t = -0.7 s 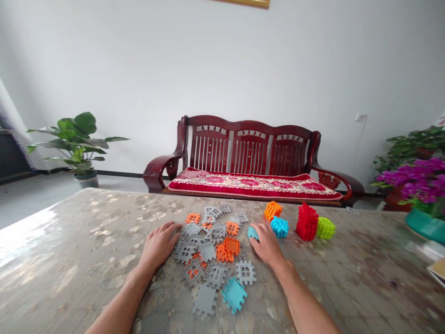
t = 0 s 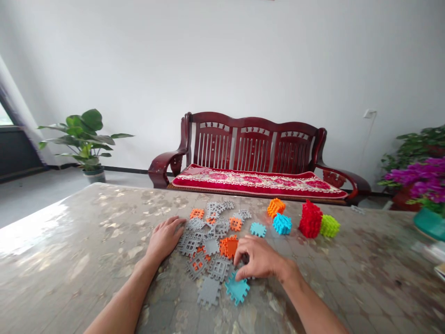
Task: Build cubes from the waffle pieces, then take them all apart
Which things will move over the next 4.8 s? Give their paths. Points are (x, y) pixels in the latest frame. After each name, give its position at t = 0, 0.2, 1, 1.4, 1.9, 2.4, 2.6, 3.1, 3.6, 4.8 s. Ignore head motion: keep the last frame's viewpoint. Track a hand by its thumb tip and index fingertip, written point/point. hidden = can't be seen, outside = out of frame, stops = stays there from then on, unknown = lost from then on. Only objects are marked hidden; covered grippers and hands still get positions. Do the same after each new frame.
teal waffle tile: (237, 289) (235, 285) (236, 297) (237, 297) (240, 302) (239, 289) (252, 228) (257, 228) stops
right hand: (235, 279)/(237, 267) (237, 303)/(234, 268) (237, 315)/(227, 274) (240, 303)/(234, 285) (250, 309)/(234, 284) (244, 283)/(241, 274) (258, 232)/(255, 230) (270, 236)/(261, 230) (257, 233)/(253, 220) (256, 232)/(255, 218)

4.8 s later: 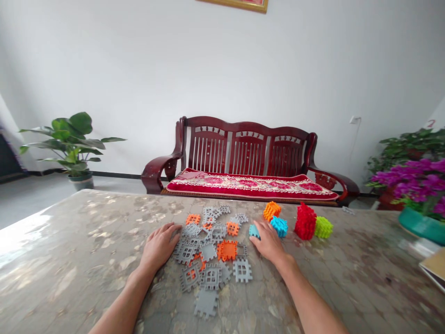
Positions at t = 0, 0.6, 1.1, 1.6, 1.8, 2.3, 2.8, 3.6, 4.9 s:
teal waffle tile: (254, 231) (259, 232) (263, 232) stops
pile of gray and orange waffle pieces: (210, 251) (210, 251) (208, 249) (211, 243) (210, 243) (215, 245) (214, 247) (210, 254) (206, 249)
left hand: (177, 234)/(181, 228) (177, 234)/(181, 228) (177, 234)/(181, 228) (177, 234)/(181, 228) (177, 234)/(181, 227) (181, 237)/(184, 226) (184, 235)/(185, 224) (190, 240)/(189, 225) (185, 279)/(191, 229)
right hand: (254, 237)/(252, 222) (256, 235)/(249, 231) (212, 309)/(207, 255) (229, 279)/(215, 271) (233, 262)/(221, 259) (232, 223)/(231, 218) (211, 211)/(211, 208) (224, 222)/(223, 216) (221, 266)/(229, 235)

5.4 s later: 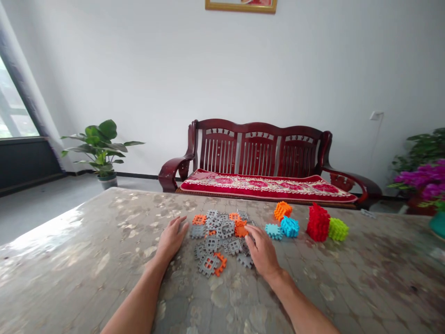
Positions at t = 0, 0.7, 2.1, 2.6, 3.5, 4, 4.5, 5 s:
light blue waffle tile: hidden hidden hidden hidden (267, 231) (263, 219) (263, 216) (266, 217)
teal waffle tile: (274, 231) (274, 231) (274, 231) (272, 230) (267, 227) (263, 216) (264, 213) (267, 209)
right hand: (248, 236)/(243, 227) (241, 213)/(241, 216) (247, 234)/(242, 224) (258, 229)/(253, 221) (273, 236)/(266, 232) (267, 224)/(262, 222) (270, 223)/(263, 219) (287, 248)/(284, 241)

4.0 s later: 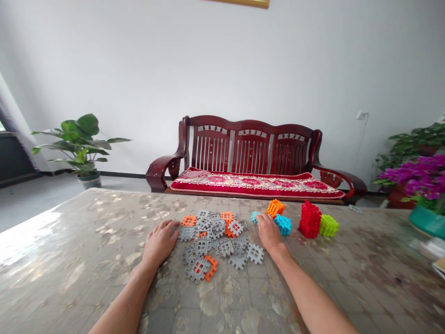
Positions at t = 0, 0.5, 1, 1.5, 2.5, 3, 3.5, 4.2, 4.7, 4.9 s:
blue waffle cube: (283, 225) (283, 225) (283, 225) (282, 225) (263, 222) (258, 214) stops
gray window waffle tile: (255, 253) (255, 253) (255, 253) (255, 253) (255, 253) (255, 253) (255, 253) (256, 252) (274, 234) (275, 235)
right hand: (260, 223)/(255, 221) (262, 222)/(255, 218) (279, 247)/(277, 240) (279, 233)/(296, 220) (261, 228)/(272, 217) (256, 220)/(266, 211) (256, 220)/(268, 210) (255, 259)/(253, 233) (280, 239)/(278, 220) (274, 236)/(278, 221)

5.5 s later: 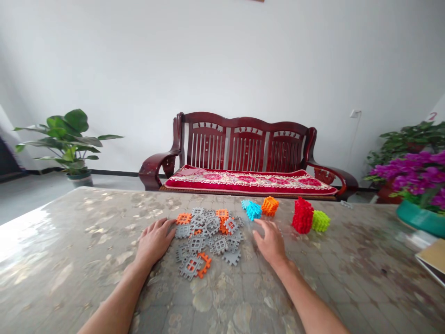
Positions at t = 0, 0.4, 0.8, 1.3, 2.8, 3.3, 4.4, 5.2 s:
gray window waffle tile: (231, 225) (232, 225) (229, 233) (233, 232) (269, 231) (274, 229) stops
left hand: (173, 228)/(175, 221) (173, 229)/(175, 222) (173, 228)/(176, 221) (173, 229)/(176, 221) (174, 224)/(175, 217) (187, 217)/(191, 210) (171, 232)/(172, 223) (171, 231)/(173, 222)
right hand: (257, 231)/(254, 221) (231, 232)/(235, 216) (235, 228)/(236, 217) (230, 236)/(232, 220) (263, 227)/(262, 220) (250, 230)/(247, 223) (238, 219)/(233, 209) (234, 215)/(229, 208)

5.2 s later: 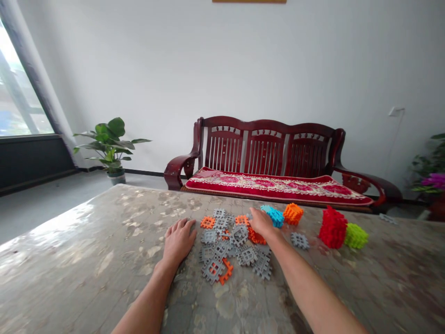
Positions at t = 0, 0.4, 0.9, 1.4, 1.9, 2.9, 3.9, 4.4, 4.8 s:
solid gray waffle tile: hidden hidden (268, 235) (266, 235) (300, 232) (293, 233) (295, 234) (294, 235) (284, 236)
right hand: (253, 220)/(248, 212) (253, 214)/(248, 211) (279, 238)/(270, 229) (271, 244)/(267, 229) (300, 235)/(307, 227) (293, 239)/(300, 227) (296, 238)/(305, 228) (295, 241)/(304, 231) (279, 232)/(278, 225)

